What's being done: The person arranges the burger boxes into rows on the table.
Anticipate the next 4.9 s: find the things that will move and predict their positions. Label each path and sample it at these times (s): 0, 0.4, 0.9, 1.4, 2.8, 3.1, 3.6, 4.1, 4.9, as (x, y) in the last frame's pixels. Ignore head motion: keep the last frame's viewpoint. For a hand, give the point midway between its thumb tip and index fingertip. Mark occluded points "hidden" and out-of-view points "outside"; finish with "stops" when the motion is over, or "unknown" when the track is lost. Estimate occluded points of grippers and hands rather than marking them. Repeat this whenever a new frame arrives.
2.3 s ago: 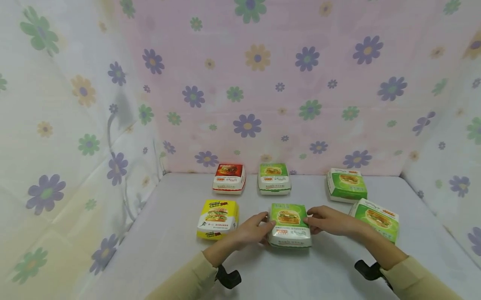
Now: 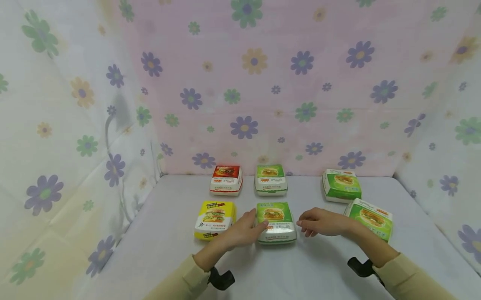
left hand: (257, 216) (257, 217) (255, 222) (271, 206) (324, 188) (320, 187) (315, 185) (320, 194) (315, 192)
right hand: (293, 225) (288, 231) (288, 232) (312, 212) unknown

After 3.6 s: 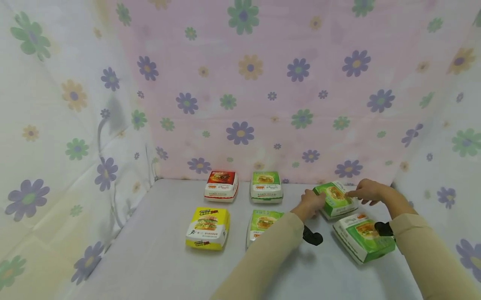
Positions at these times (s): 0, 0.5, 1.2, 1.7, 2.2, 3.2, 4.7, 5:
green and white burger box: (335, 200) (334, 200) (330, 200) (328, 202) (326, 202) (326, 202) (316, 186) (314, 186)
left hand: (311, 193) (316, 202) (311, 200) (309, 200) (304, 195) (310, 205) (304, 193) (301, 191)

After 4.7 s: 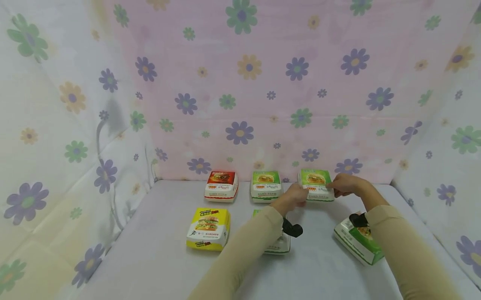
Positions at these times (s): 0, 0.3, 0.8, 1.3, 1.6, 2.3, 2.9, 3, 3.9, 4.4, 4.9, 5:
left hand: (305, 192) (301, 190) (300, 192) (299, 189) (301, 190) (316, 208) (332, 227) (334, 228) (340, 228) (335, 223) (338, 240) (338, 240)
right hand: (323, 189) (324, 187) (323, 188) (327, 185) (334, 184) (348, 194) (364, 213) (364, 215) (365, 225) (368, 227) (362, 221) (363, 222)

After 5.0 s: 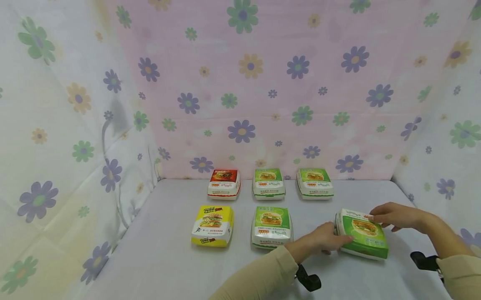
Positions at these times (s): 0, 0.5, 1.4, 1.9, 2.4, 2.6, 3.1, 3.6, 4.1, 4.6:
green and white burger box: (362, 233) (359, 234) (356, 231) (355, 231) (353, 232) (352, 231) (352, 232) (352, 230) (349, 230) hidden
left hand: (339, 235) (329, 223) (329, 225) (335, 233) (331, 234) (324, 226) (324, 229) (324, 222) (325, 225) unknown
right hand: (364, 218) (370, 229) (365, 226) (364, 217) (361, 221) (365, 228) (359, 220) (361, 229) (358, 228) unknown

